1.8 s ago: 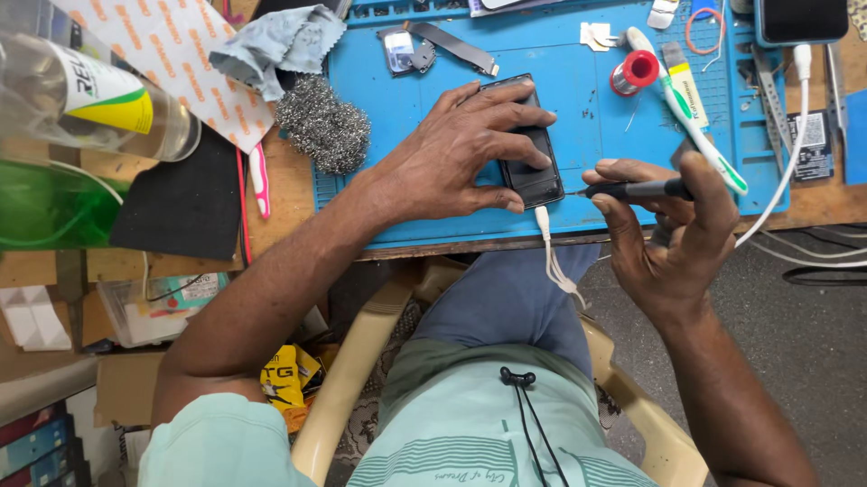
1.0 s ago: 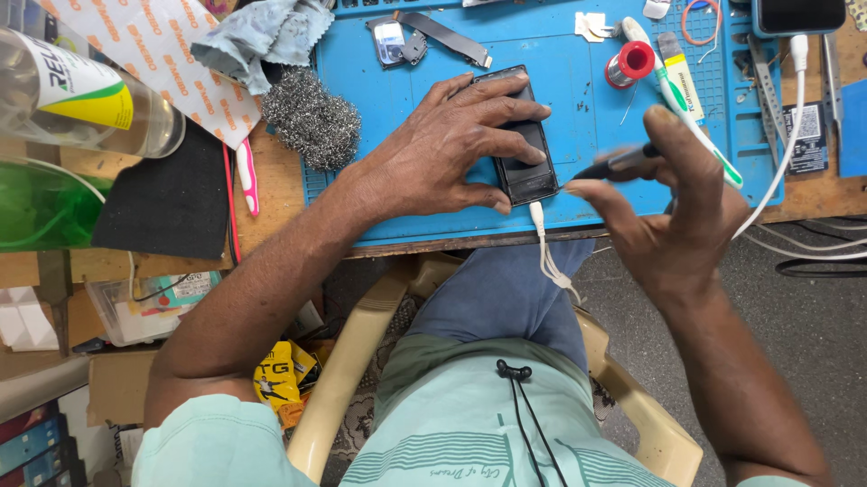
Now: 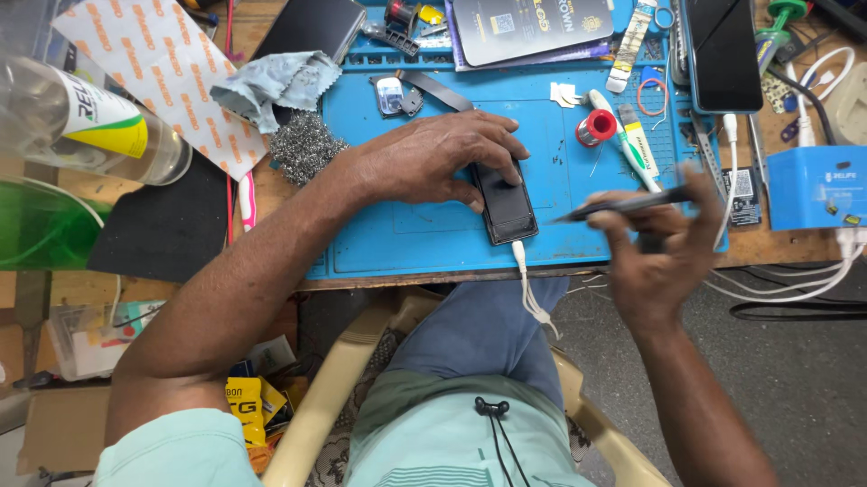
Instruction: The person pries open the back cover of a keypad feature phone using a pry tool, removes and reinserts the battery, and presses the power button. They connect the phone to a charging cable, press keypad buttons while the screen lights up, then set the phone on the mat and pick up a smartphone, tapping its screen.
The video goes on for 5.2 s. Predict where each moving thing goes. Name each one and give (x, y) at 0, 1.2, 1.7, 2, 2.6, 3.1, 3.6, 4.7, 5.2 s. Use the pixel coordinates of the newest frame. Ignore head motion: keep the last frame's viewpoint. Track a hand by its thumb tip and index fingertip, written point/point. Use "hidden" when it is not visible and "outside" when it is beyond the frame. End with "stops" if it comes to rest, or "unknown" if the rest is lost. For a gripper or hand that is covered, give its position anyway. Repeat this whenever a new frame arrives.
black keypad feature phone: (501, 189) (468, 220) (447, 234) (439, 239) (442, 238) (459, 216) (481, 192) (487, 199) (477, 217)
black and silver precision screwdriver: (626, 204) (582, 171) (504, 160) (492, 168) (482, 170) (494, 136) (513, 98) (508, 100) (490, 121)
left hand: (473, 212)/(512, 184) (450, 188)/(456, 163) (427, 212)/(427, 173) (422, 219)/(424, 177) (429, 220)/(432, 178) (446, 198)/(449, 158) (469, 174)/(472, 134) (475, 181)/(478, 142) (460, 200)/(468, 161)
right hand: (600, 204)/(682, 168) (567, 174)/(643, 142) (490, 163)/(552, 129) (476, 170)/(532, 135) (466, 173)/(516, 137) (479, 145)/(525, 91) (490, 107)/(536, 47) (496, 109)/(518, 43) (478, 144)/(485, 83)

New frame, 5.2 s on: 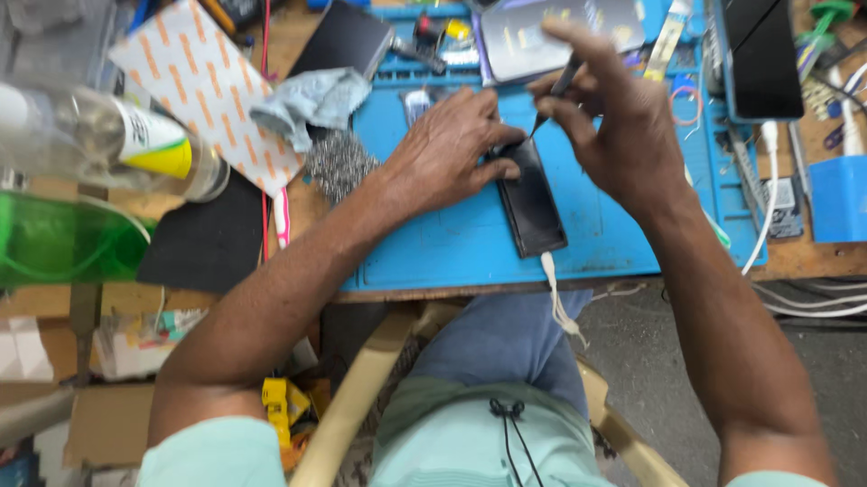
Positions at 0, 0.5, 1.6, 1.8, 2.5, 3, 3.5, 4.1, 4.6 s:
black keypad feature phone: (530, 198) (521, 223) (503, 249) (500, 253) (489, 264) (481, 272) (476, 275) (466, 275) (454, 283)
black and silver precision screwdriver: (557, 89) (558, 127) (654, 235) (640, 239) (587, 308) (566, 322) (555, 343) (497, 389) (451, 392)
left hand: (512, 179)/(520, 138) (507, 202)/(515, 162) (490, 231)/(495, 187) (484, 233)/(492, 192) (481, 268)/(474, 204) (472, 277)/(467, 213) (467, 279)/(464, 215) (459, 281)/(452, 212) (448, 288)/(439, 218)
right hand: (539, 116)/(557, 45) (535, 144)/(554, 84) (638, 232)/(707, 213) (627, 237)/(695, 219) (578, 305)/(647, 280) (557, 321)/(623, 301) (549, 337)/(612, 332) (489, 379)/(517, 380) (441, 394)/(450, 371)

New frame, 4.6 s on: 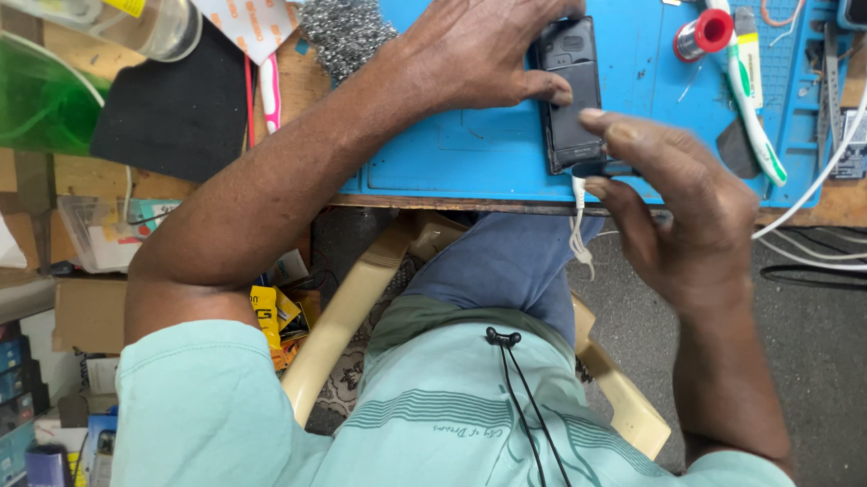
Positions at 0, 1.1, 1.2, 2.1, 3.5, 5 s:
black keypad feature phone: (570, 95) (558, 123) (560, 120) (569, 125) (586, 136) (571, 146)
black and silver precision screwdriver: (607, 168) (597, 196) (590, 195) (585, 208) (749, 126) (707, 136)
left hand: (562, 101)/(571, 6) (548, 41)/(546, 36) (552, 41)/(548, 34) (568, 54)/(566, 42) (588, 72)/(595, 53) (571, 95)/(573, 68)
right hand: (581, 182)/(627, 130) (558, 204)/(614, 163) (560, 202)/(613, 156) (586, 217)/(614, 190) (716, 127)/(851, 103) (684, 147)/(816, 104)

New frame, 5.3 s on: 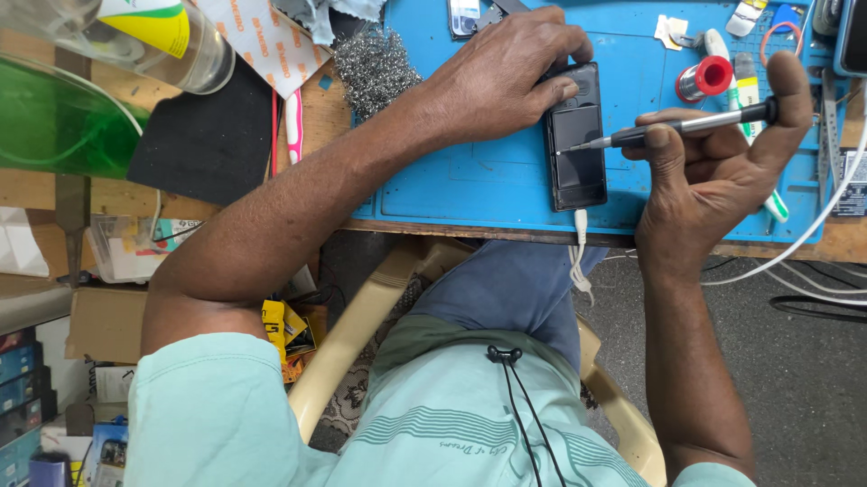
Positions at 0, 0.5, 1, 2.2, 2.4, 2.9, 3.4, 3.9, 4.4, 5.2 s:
black keypad feature phone: (574, 137) (572, 138) (573, 137) (572, 140) (572, 140) (574, 146) (609, 225) (624, 266) (635, 249) (672, 246)
black and silver precision screwdriver: (672, 129) (663, 135) (660, 144) (597, 152) (641, 150) (653, 182) stops
flat black phone battery: (577, 147) (577, 147) (577, 147) (577, 147) (577, 147) (566, 151) (558, 199) (567, 228) (609, 240) (612, 223)
white charging cable: (578, 261) (578, 261) (578, 261) (578, 261) (578, 261) (574, 268) (585, 283) (552, 335) (558, 329) (591, 321)
left hand: (571, 88)/(578, 60) (575, 90)/(579, 59) (548, 158)/(591, 48) (556, 131)/(586, 59) (559, 126)/(584, 61) (578, 111)/(596, 61) (595, 153)/(608, 97) (568, 230)/(627, 220) (607, 234)/(658, 235) (628, 253)/(641, 180)
right hand: (652, 138)/(769, 88) (640, 159)/(749, 103) (637, 162)/(754, 120) (586, 158)/(624, 117) (628, 155)/(709, 107) (651, 173)/(711, 117) (592, 317)/(667, 257) (630, 352)/(679, 317) (687, 289)/(760, 251) (665, 288)/(684, 242)

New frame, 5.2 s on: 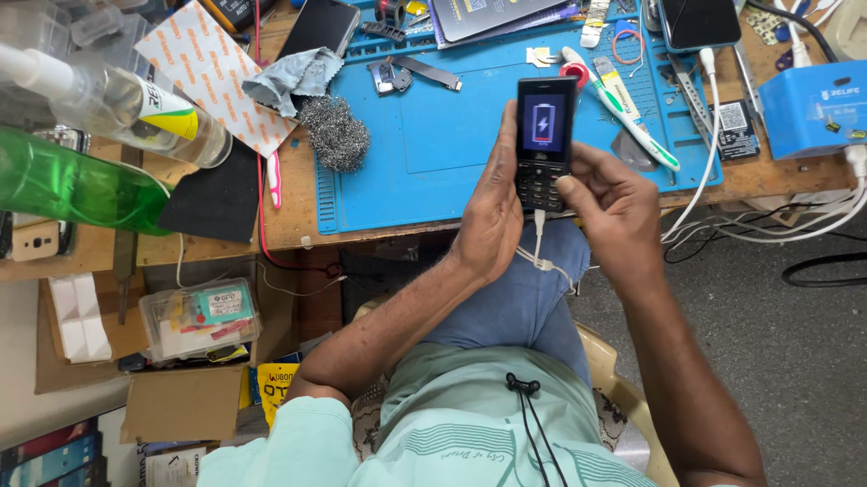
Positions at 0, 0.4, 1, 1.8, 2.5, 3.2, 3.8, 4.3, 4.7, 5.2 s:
black keypad feature phone: (545, 143) (509, 136) (515, 130) (516, 131) (468, 110) (487, 94) (492, 92) (496, 93) stops
black and silver precision screwdriver: (527, 108) (527, 108) (527, 108) (527, 108) (527, 108) (590, 30) (482, 38) (473, 39) (471, 53) (471, 35)
flat black phone battery: (517, 155) (514, 147) (517, 146) (524, 159) (661, 69) (664, 62) stops
white charging cable: (538, 257) (519, 255) (502, 249) (497, 256) (501, 223) (497, 193) (501, 192) (504, 194) (506, 199) (502, 202)
left hand: (496, 146)/(511, 105) (477, 122)/(532, 119) (485, 112)/(539, 115) (483, 113)/(538, 129) (428, 94)/(478, 63) (442, 80)/(502, 59) (449, 81)/(513, 65) (453, 84)/(516, 71) (458, 93)/(510, 84) (458, 86)/(510, 81)
right hand: (553, 181)/(558, 142) (544, 123)/(537, 78) (548, 118)/(525, 66) (561, 112)/(526, 86) (689, 48)/(698, 29) (615, 68)/(640, 10) (506, 74)/(534, 0) (494, 77)/(516, 10) (479, 93)/(491, 29) (473, 74)/(485, 14)

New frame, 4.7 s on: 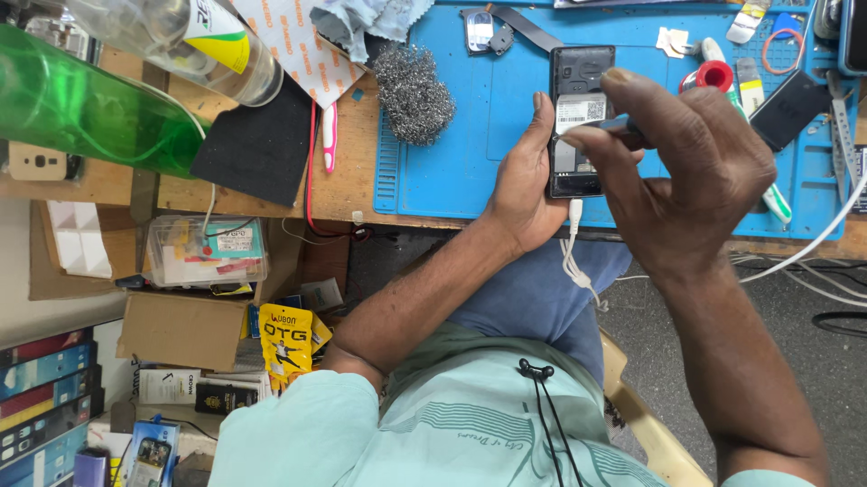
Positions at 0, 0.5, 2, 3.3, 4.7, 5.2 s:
black and silver precision screwdriver: (606, 126) (621, 114) (642, 128) (767, 108) (738, 118) (755, 120)
white charging cable: (570, 258) (567, 261) (578, 266) (589, 257) stops
left hand: (535, 107)/(600, 109) (537, 99)/(602, 107) (533, 103)/(601, 105) (537, 96)/(608, 78) (551, 96)/(621, 89) (552, 101)/(616, 90)
right hand: (578, 141)/(626, 78) (583, 125)/(629, 63) (597, 151)/(656, 94) (732, 114)/outside (677, 122)/(784, 66) (669, 128)/(774, 82)

